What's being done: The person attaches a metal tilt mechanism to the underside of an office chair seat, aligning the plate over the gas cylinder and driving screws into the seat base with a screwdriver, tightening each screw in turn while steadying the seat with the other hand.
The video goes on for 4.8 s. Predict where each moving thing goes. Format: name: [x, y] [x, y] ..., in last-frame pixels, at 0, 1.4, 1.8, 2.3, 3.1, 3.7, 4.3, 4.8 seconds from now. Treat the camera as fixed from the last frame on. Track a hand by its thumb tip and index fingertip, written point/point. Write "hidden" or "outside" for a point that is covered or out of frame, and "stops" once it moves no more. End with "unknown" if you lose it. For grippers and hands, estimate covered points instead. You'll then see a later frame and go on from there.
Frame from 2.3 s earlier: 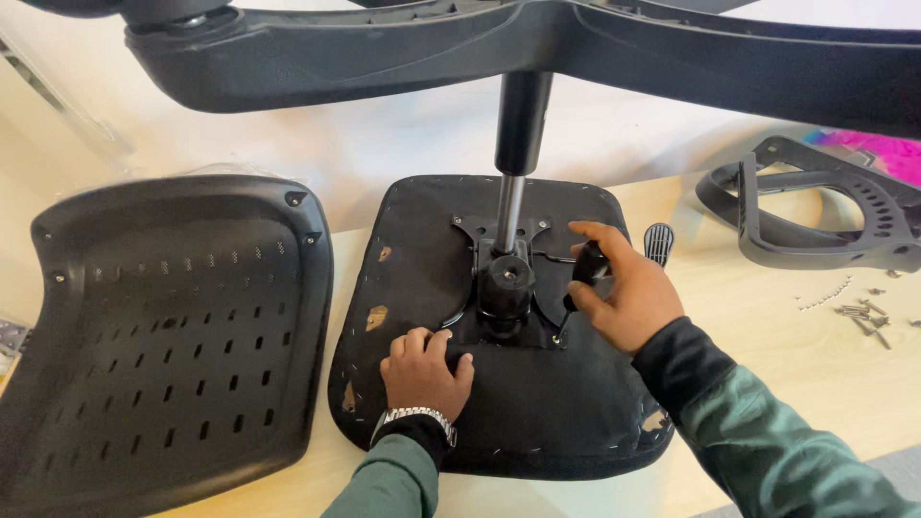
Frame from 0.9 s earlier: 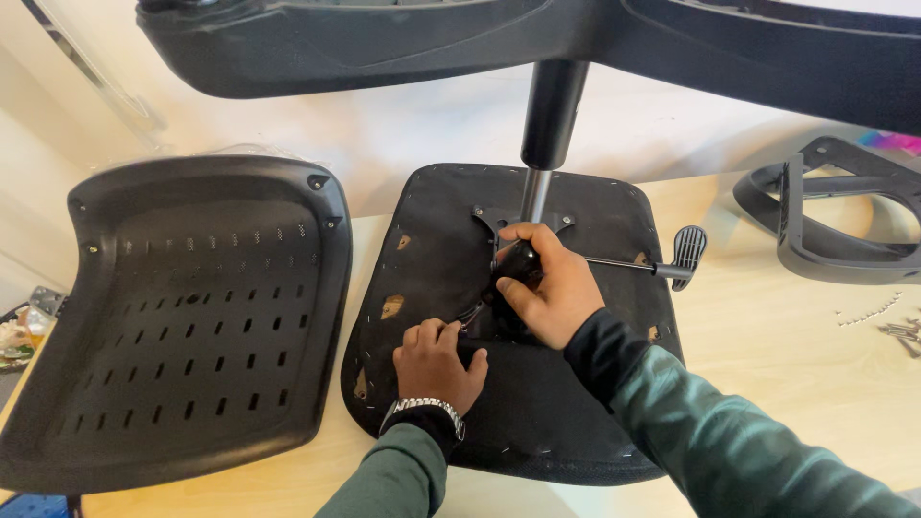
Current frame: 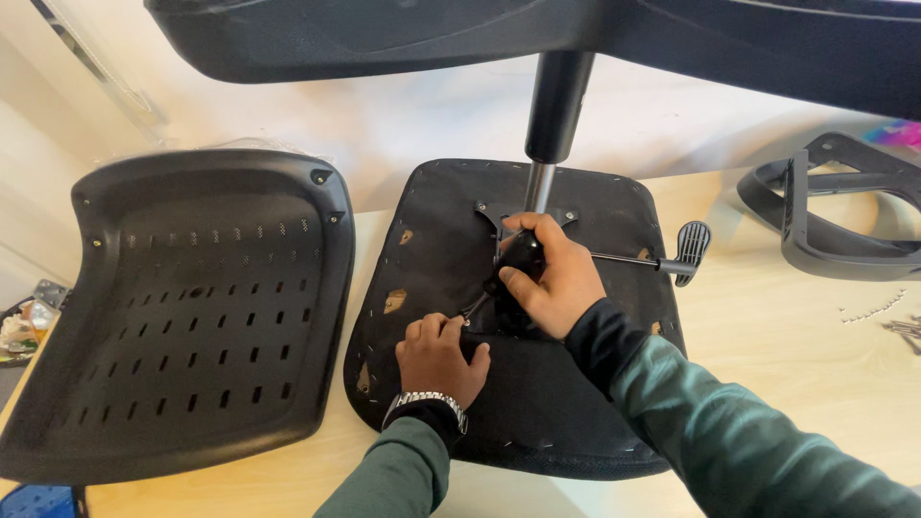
black-handled screwdriver: [504, 272] [479, 266] [476, 261] [477, 270] [479, 264] [482, 275] [478, 296] [480, 289]
right hand: [511, 276]/[514, 225] [506, 265]/[467, 241] [469, 262]/[464, 227] [471, 276]/[462, 249] [467, 270]/[474, 227] [502, 274]/[471, 264] [515, 277]/[510, 277] [499, 264]/[481, 272]

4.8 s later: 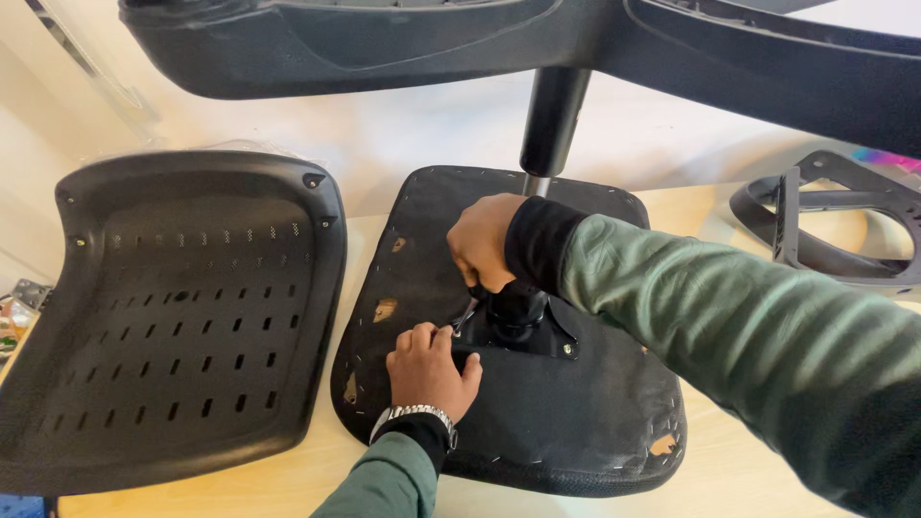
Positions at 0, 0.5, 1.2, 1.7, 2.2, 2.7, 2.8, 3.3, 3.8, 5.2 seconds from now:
black-handled screwdriver: [473, 299] [462, 312] [453, 313] [459, 311] [457, 312] [456, 303] [456, 304] [457, 312] [444, 306] [391, 290]
right hand: [493, 275]/[475, 282] [475, 280]/[469, 280] [469, 285]/[451, 271] [477, 281]/[471, 281] [473, 279]/[461, 280] [467, 284]/[459, 267] [469, 282]/[466, 263] [468, 289]/[466, 283] [419, 298]/[409, 296] [360, 286]/[375, 314]

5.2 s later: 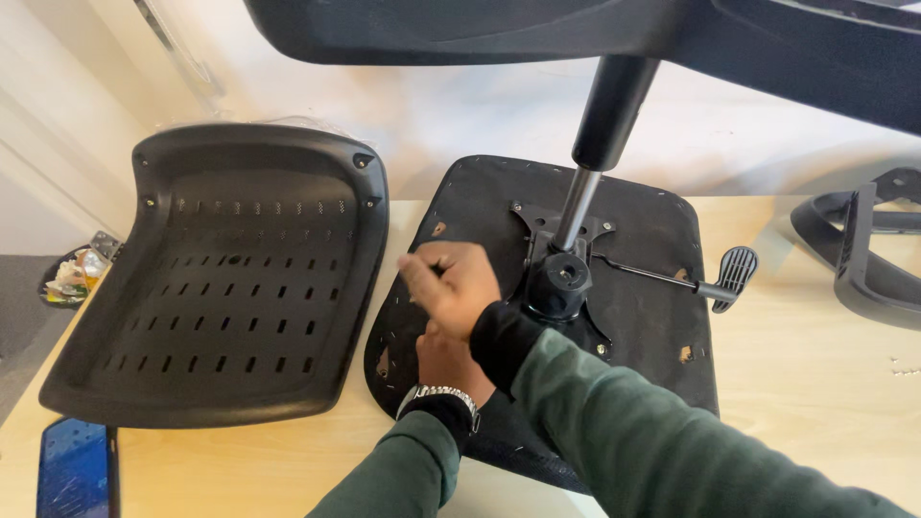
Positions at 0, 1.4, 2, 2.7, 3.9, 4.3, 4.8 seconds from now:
black-handled screwdriver: [437, 272] [516, 338] [484, 293] [554, 353] [536, 376] [535, 375] [506, 363]
black office chair seat with tilt mechanism and gas cylinder: [550, 314] [550, 305] [554, 288] [548, 292] [551, 303] [556, 302] [561, 303]
black five-star chair base with casters: [645, 14] [647, 12] outside outside [691, 14] [690, 17] [690, 23]
left hand: [496, 345]/[480, 329] [504, 384]/[498, 365] [455, 320]/[460, 300] [526, 384]/[518, 347] [495, 401]/[490, 364] [494, 405]/[492, 362] [466, 386]/[476, 346]
right hand: [408, 265]/[420, 294] [635, 287]/[642, 268] [623, 330]/[651, 285] [622, 329]/[648, 290] [658, 318]/[697, 283] [667, 341]/[706, 301] [651, 367]/[707, 332]

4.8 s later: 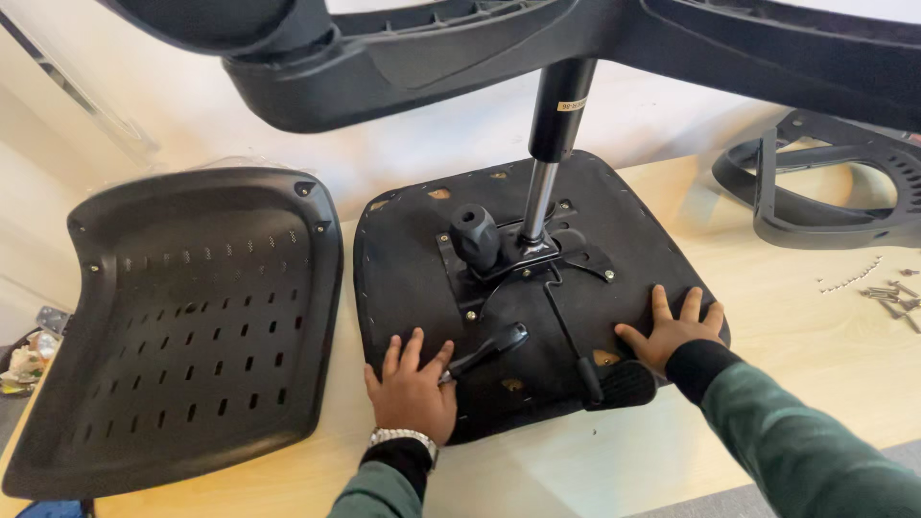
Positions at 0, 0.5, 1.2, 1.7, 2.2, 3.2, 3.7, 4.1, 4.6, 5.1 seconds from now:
black-handled screwdriver: [482, 353] [473, 338] [489, 339] [456, 295] [478, 308] [432, 275] [490, 276] [498, 286] [485, 288] [475, 288]
black office chair seat with tilt mechanism and gas cylinder: [524, 288] [521, 290] [522, 287] [517, 274] [517, 276] [516, 284] [516, 286] [515, 289] [517, 287] [501, 302]
black five-star chair base with casters: [583, 14] [591, 20] [587, 20] outside [579, 6] [570, 12] [576, 16] [569, 16] [573, 0] outside
left hand: [448, 382]/[451, 343] [438, 363]/[435, 332] [466, 372]/[445, 333] [431, 320]/[423, 289] [456, 345]/[441, 314] [423, 316]/[414, 309] [478, 316]/[467, 297] [474, 325]/[469, 305] [469, 315]/[468, 294] [475, 302]/[468, 304]
right hand: [617, 331]/[660, 289] [599, 328]/[633, 276] [586, 317]/[617, 263] [558, 317]/[606, 270] [582, 320]/[602, 259] [548, 344]/[589, 284] [553, 352]/[590, 281] [552, 352]/[589, 286] [556, 357]/[594, 292] [559, 359]/[608, 345]

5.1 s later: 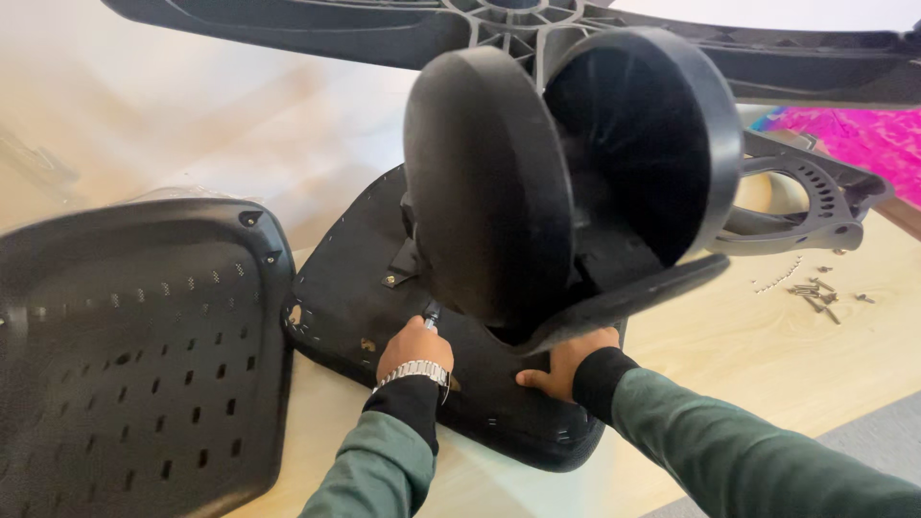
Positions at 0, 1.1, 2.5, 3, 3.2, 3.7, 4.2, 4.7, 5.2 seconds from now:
black-handled screwdriver: [430, 315] [431, 304] [505, 384] [452, 352] [445, 348] [445, 348] [446, 348] [446, 349] [431, 364]
black office chair seat with tilt mechanism and gas cylinder: [458, 328] [479, 332] [491, 321] [497, 318] [497, 316] [506, 320] [502, 328] stops
black five-star chair base with casters: [515, 17] [512, 37] [527, 35] [517, 27] [518, 23] [524, 21] [531, 10] [528, 17] [519, 17]
left hand: [431, 330]/[424, 331] [411, 333]/[394, 334] [473, 425]/[476, 386] [419, 385]/[423, 356] [421, 383]/[420, 353] stops
right hand: [518, 384]/[564, 363] [495, 428]/[526, 353] [529, 336]/[544, 275] [513, 339]/[544, 282] [517, 346]/[544, 283] [511, 326]/[549, 256] [547, 243]/[653, 170] [497, 268]/[509, 255] [417, 300]/[513, 154]

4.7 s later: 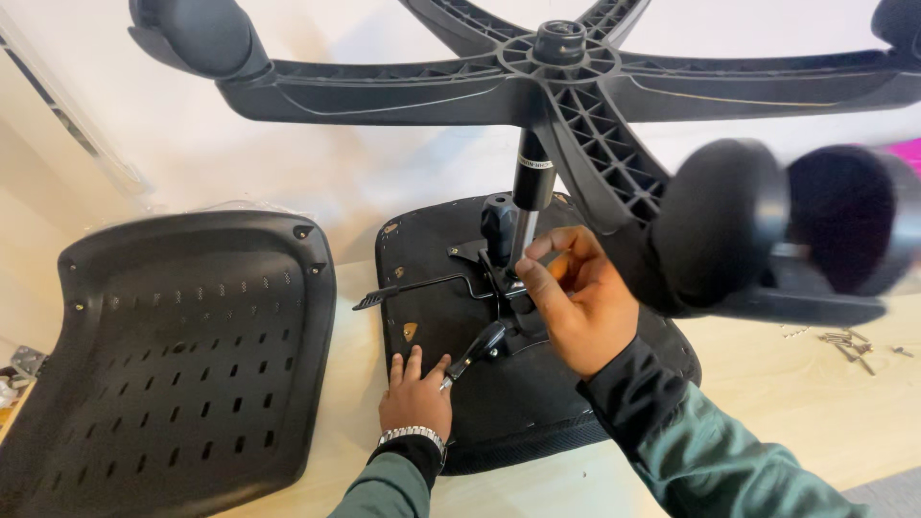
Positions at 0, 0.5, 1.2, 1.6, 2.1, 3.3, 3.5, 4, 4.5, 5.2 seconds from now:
black-handled screwdriver: [473, 354] [458, 367] [474, 366] [528, 325] [546, 292] [600, 389] [604, 392] [592, 393] [597, 402] [589, 401]
left hand: [448, 384]/[447, 357] [444, 384]/[443, 357] [441, 401]/[441, 373] [511, 390]/[481, 353] [491, 414]/[442, 367] [484, 424]/[442, 375] [480, 431]/[438, 378] [480, 406]/[451, 346] [490, 422]/[474, 355] [492, 425]/[469, 361]
right hand: [525, 266]/[536, 257] [457, 287]/[542, 168] [518, 346]/[553, 292] [520, 328]/[543, 277] [529, 304]/[542, 255] [548, 348]/[553, 322] [550, 349]/[556, 328] [539, 345]/[551, 326] [546, 354]/[554, 333] [545, 368]/[554, 346]

